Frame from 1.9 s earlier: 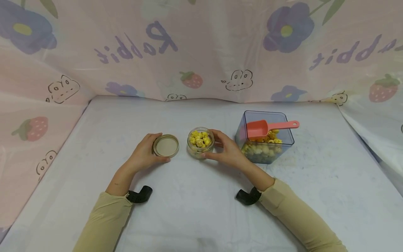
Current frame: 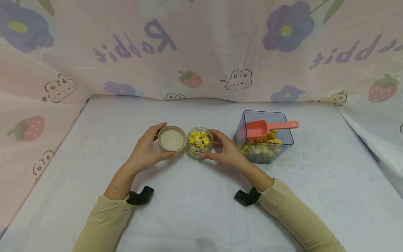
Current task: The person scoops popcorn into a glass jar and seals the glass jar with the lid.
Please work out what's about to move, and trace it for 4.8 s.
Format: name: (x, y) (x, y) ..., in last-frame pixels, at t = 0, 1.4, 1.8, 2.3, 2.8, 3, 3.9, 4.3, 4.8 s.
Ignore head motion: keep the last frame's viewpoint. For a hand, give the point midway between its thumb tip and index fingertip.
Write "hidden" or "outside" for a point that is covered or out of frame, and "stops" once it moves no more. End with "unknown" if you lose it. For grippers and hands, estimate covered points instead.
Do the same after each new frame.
round beige jar lid: (172, 139) (176, 132) (179, 131) (186, 131) (191, 133) (193, 134) (194, 134) (196, 133) (198, 134)
left hand: (171, 139) (179, 133) (182, 131) (187, 131) (194, 133) (194, 134) (195, 133) (199, 134) (200, 134)

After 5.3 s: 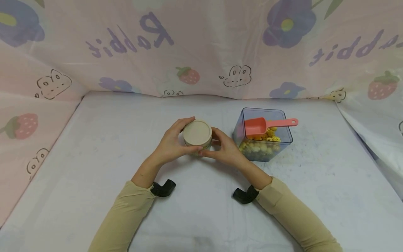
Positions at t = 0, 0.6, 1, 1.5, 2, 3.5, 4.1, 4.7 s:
left hand: (199, 133) (199, 134) (198, 134) (200, 134) (199, 134) (198, 141) stops

